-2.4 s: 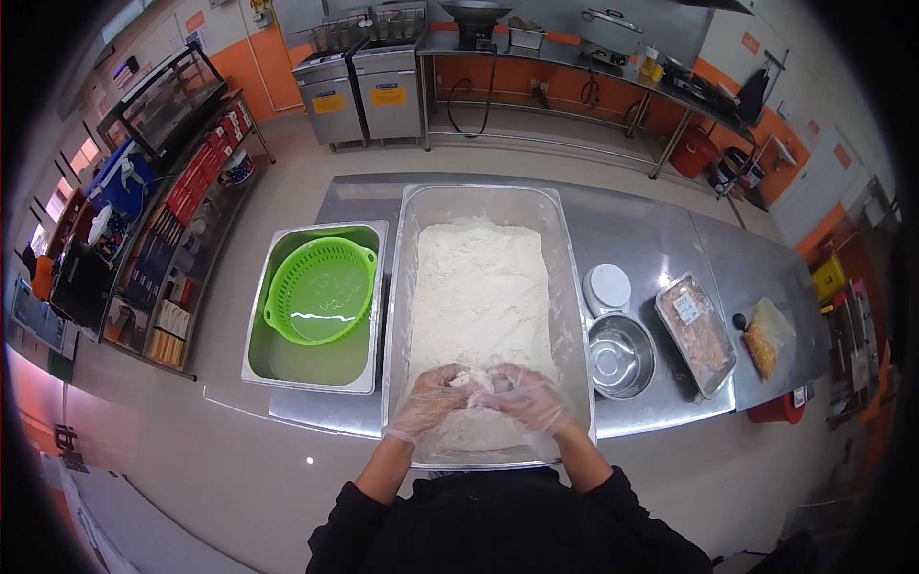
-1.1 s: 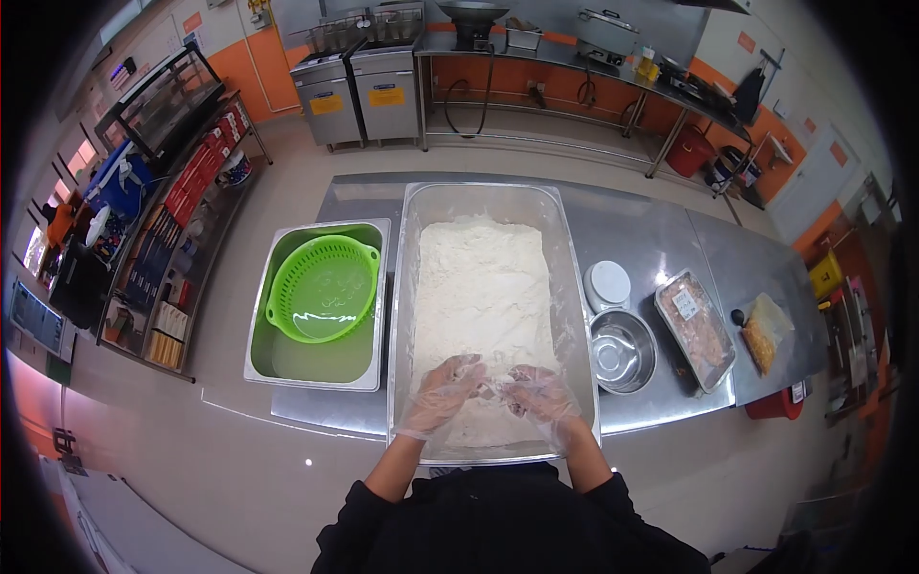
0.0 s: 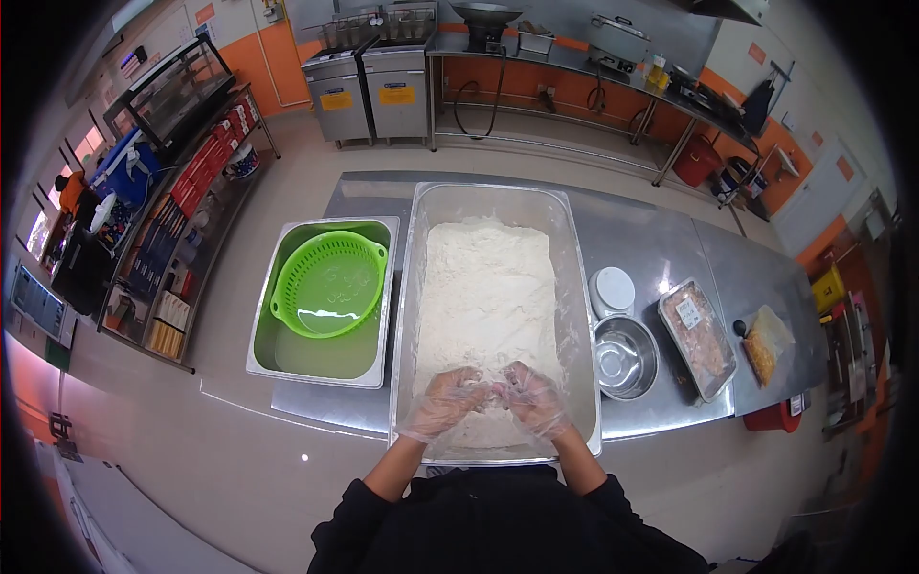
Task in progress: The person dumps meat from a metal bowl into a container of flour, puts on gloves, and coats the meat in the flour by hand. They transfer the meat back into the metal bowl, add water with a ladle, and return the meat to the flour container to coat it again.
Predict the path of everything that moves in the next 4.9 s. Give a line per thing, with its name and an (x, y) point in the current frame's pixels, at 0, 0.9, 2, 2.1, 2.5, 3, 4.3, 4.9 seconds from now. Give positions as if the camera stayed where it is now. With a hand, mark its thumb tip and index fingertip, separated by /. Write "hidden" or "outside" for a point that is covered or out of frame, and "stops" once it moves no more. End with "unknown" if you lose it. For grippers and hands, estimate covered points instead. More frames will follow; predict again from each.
flour-coated meat pieces: (488, 387) (503, 379) (503, 379) (503, 379) (495, 378) (490, 377) (467, 380) (478, 379)
left hand: (488, 387)/(485, 384) (505, 407)/(492, 411) (462, 369)/(453, 378) (484, 387)/(475, 384) (480, 380)/(469, 368) (473, 387)/(469, 376) (450, 356)/(447, 351) (463, 345)/(460, 338)
right hand: (496, 387)/(503, 384) (510, 398)/(519, 402) (553, 382)/(551, 395) (544, 385)/(547, 392) (508, 378)/(516, 372) (495, 379)/(495, 367) (474, 403)/(471, 378) (498, 376)/(502, 360)

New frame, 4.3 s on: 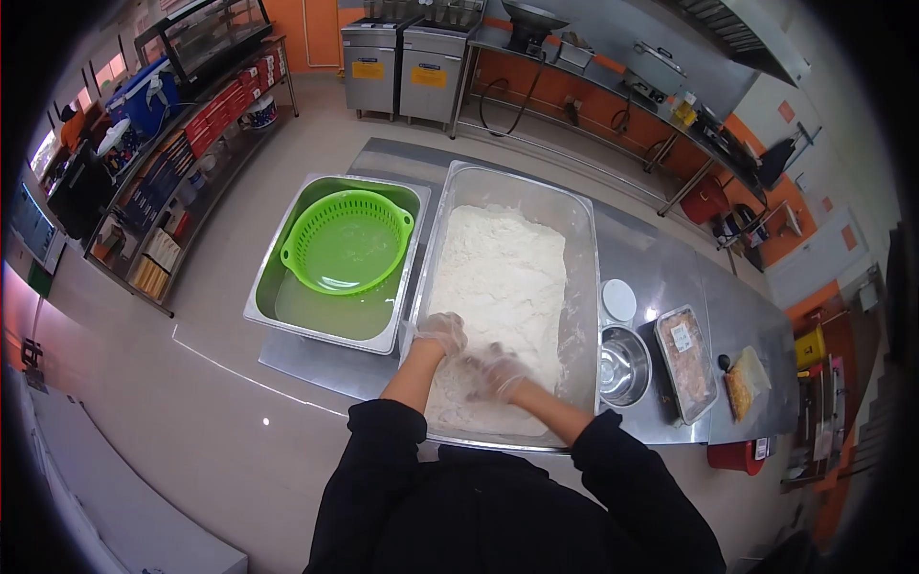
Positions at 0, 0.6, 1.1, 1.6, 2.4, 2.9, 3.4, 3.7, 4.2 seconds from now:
flour-coated meat pieces: (471, 362) (487, 361) (489, 364) (489, 362) (492, 373) (485, 377) (480, 392) (475, 376) (455, 336)
left hand: (458, 336)/(454, 330) (474, 326)/(470, 319) (471, 347)/(467, 337) (475, 361)/(475, 346) (479, 368)/(466, 346) (484, 386)/(475, 369) (468, 406)/(463, 399) (490, 387)/(465, 375) (443, 308)/(461, 322)
right hand: (474, 386)/(474, 360) (512, 360)/(516, 345) (510, 365)/(508, 350) (501, 368)/(504, 363) (515, 391)/(513, 387) (511, 404)/(512, 395) (562, 360)/(562, 359) (501, 366)/(495, 366) (511, 373)/(512, 375)

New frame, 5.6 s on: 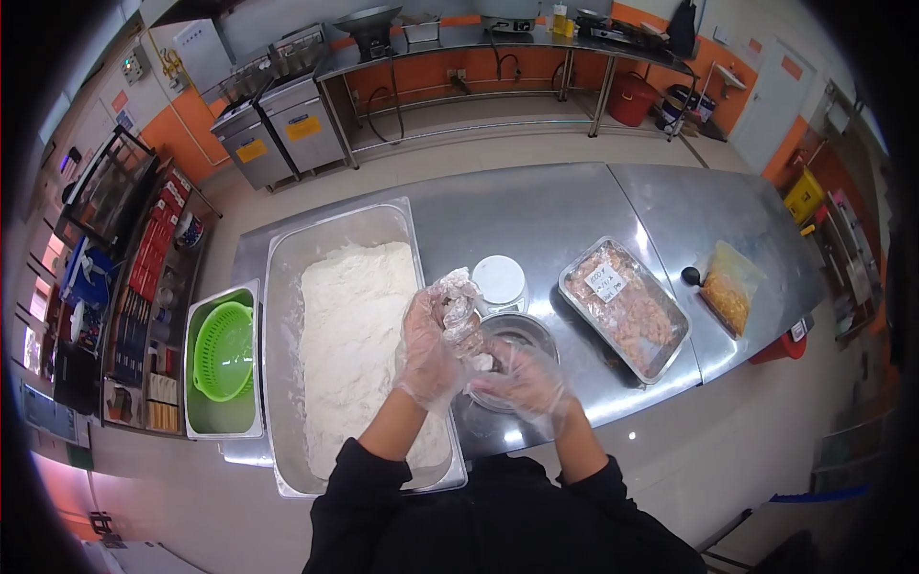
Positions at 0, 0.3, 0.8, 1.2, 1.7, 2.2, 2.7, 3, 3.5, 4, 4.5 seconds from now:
flour-coated meat pieces: (458, 311) (460, 316) (502, 340) (494, 343) (496, 350) (505, 347) (504, 364) stops
left hand: (434, 287)/(459, 289) (443, 293)/(461, 290) (510, 322)/(494, 318) (490, 303)/(494, 312) (483, 317)/(489, 317) (493, 315)/(506, 319) (482, 324)/(494, 330) (502, 356)/(495, 360) (330, 404)/(328, 406) (339, 434)/(334, 424) (334, 434)/(333, 430)
right hand: (480, 372)/(471, 349) (513, 362)/(510, 360) (521, 352)/(522, 350) (524, 364)/(530, 356) (508, 364)/(518, 361) (507, 356)/(517, 339) (539, 354)/(537, 343) (547, 337)/(543, 328) (378, 363)/(374, 360) (360, 378)/(359, 380) (372, 431)/(379, 421)

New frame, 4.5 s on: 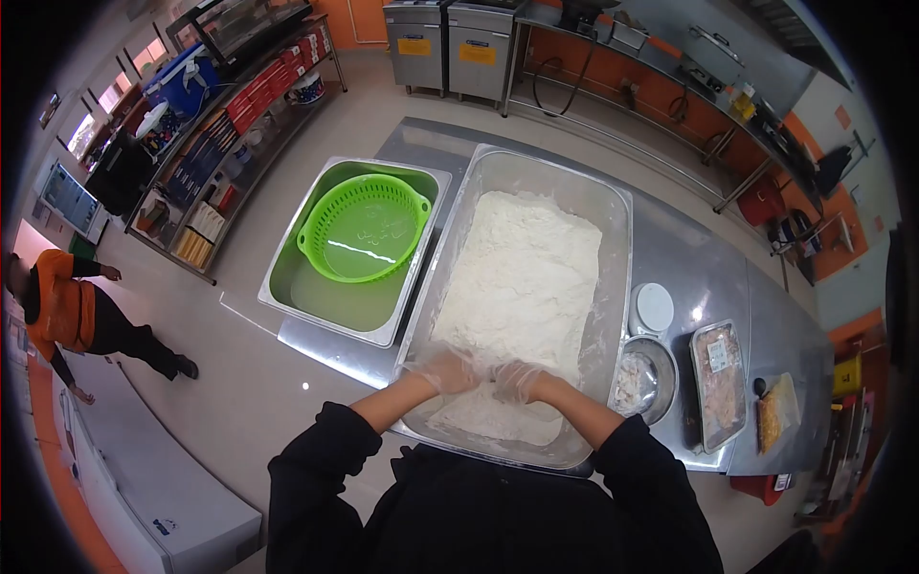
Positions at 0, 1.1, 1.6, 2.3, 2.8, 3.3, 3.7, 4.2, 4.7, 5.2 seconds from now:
left hand: (466, 377)/(460, 371) (545, 364)/(527, 357) (667, 393)/(666, 371) (503, 380)/(497, 371) (498, 376)/(483, 360) (488, 369)/(486, 359) (494, 372)/(487, 354) (650, 387)/(648, 375) (514, 320)/(520, 307) (468, 295)/(472, 289)
right hand: (493, 387)/(499, 379) (600, 368)/(605, 358) (697, 390)/(703, 381) (529, 360)/(527, 360) (506, 413)/(513, 408) (502, 410)/(507, 406) (534, 382)/(536, 379) (681, 387)/(680, 387) (529, 428)/(524, 421) (518, 365)/(508, 356)

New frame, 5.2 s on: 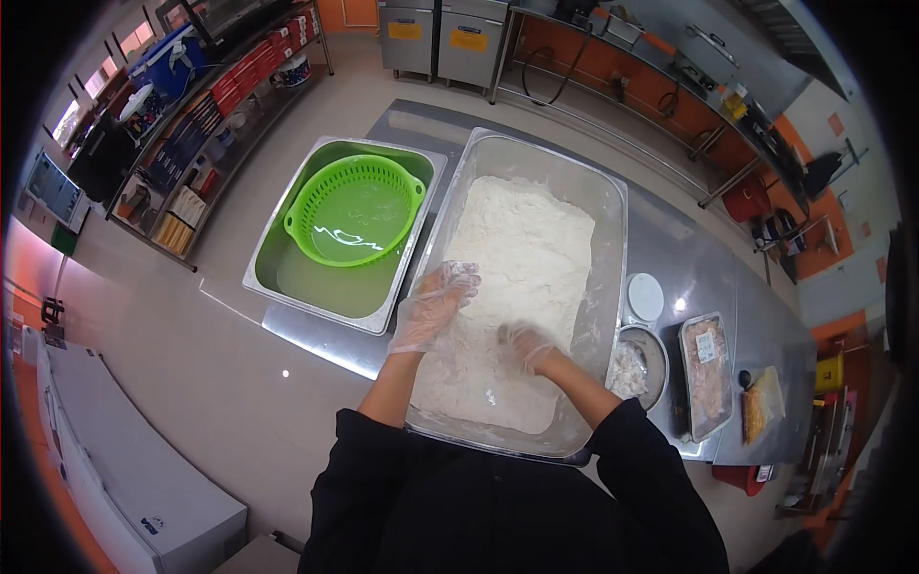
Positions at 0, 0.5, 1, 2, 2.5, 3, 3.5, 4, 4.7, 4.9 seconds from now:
left hand: (465, 281)/(469, 274) (462, 356)/(457, 354) (469, 345)/(459, 338) (486, 336)/(457, 336) (524, 323)/(517, 323) (624, 356)/(622, 355) (660, 372)/(645, 367) (637, 375)/(630, 360) (654, 383)/(645, 367) (648, 384)/(637, 358)
right hand: (511, 352)/(501, 344) (503, 362)/(514, 353) (523, 356)/(521, 348) (496, 373)/(500, 363) (580, 371)/(573, 353) (648, 376)/(653, 368) (662, 389)/(663, 390) (666, 400)/(667, 399) (661, 388)/(660, 390) (652, 386)/(656, 389)

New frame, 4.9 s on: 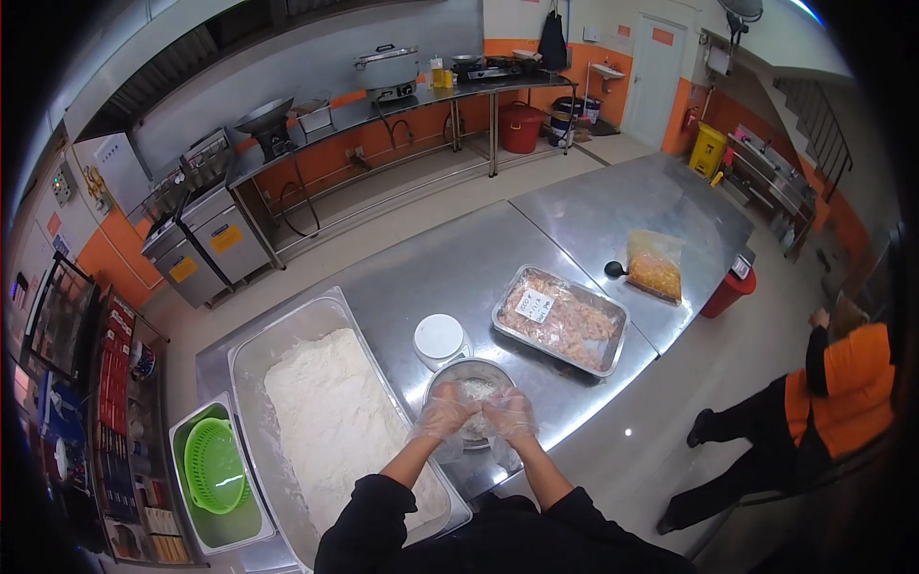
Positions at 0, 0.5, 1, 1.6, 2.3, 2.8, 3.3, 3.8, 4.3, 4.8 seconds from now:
left hand: (480, 406)/(459, 394) (455, 408)/(451, 397) (382, 410)/(386, 410) (360, 508)/(359, 499) (319, 482)/(313, 476) (318, 471)/(330, 463) (311, 467)/(324, 456) (358, 503)/(344, 481) (376, 511)/(366, 482) (375, 504)/(370, 489)
right hand: (484, 404)/(494, 400) (496, 386)/(499, 385) (430, 418)/(428, 409) (388, 496)/(378, 485) (369, 515)/(373, 511) (371, 496)/(352, 483) (336, 483)/(333, 472) (375, 467)/(380, 460) (461, 413)/(467, 399) (515, 408)/(515, 400)

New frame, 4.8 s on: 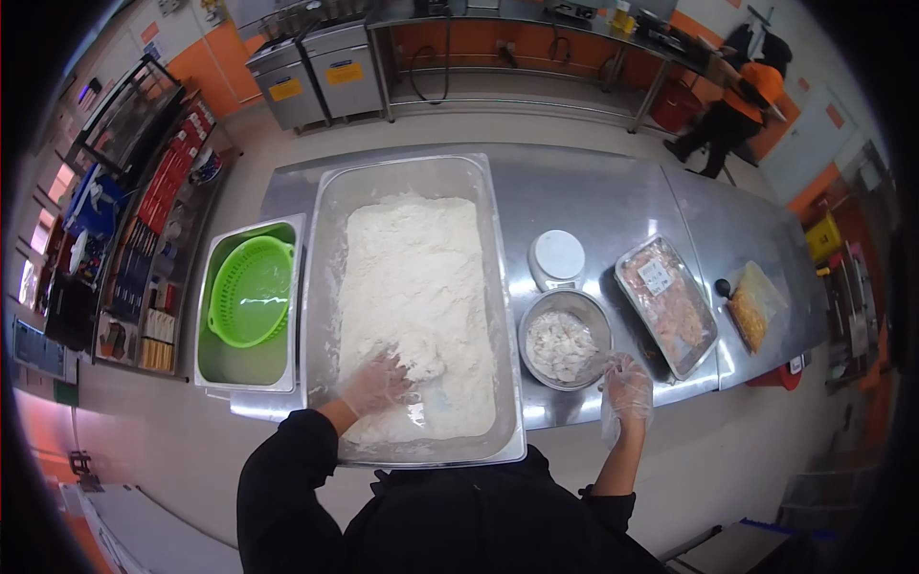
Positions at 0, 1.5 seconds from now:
round metal bowl: (566, 339) (591, 334)
flour-coated meat pieces: (560, 346) (586, 339)
left hand: (414, 396)/(413, 377) (391, 423)/(391, 413)
right hand: (611, 367)/(613, 359) (626, 361)/(641, 342)

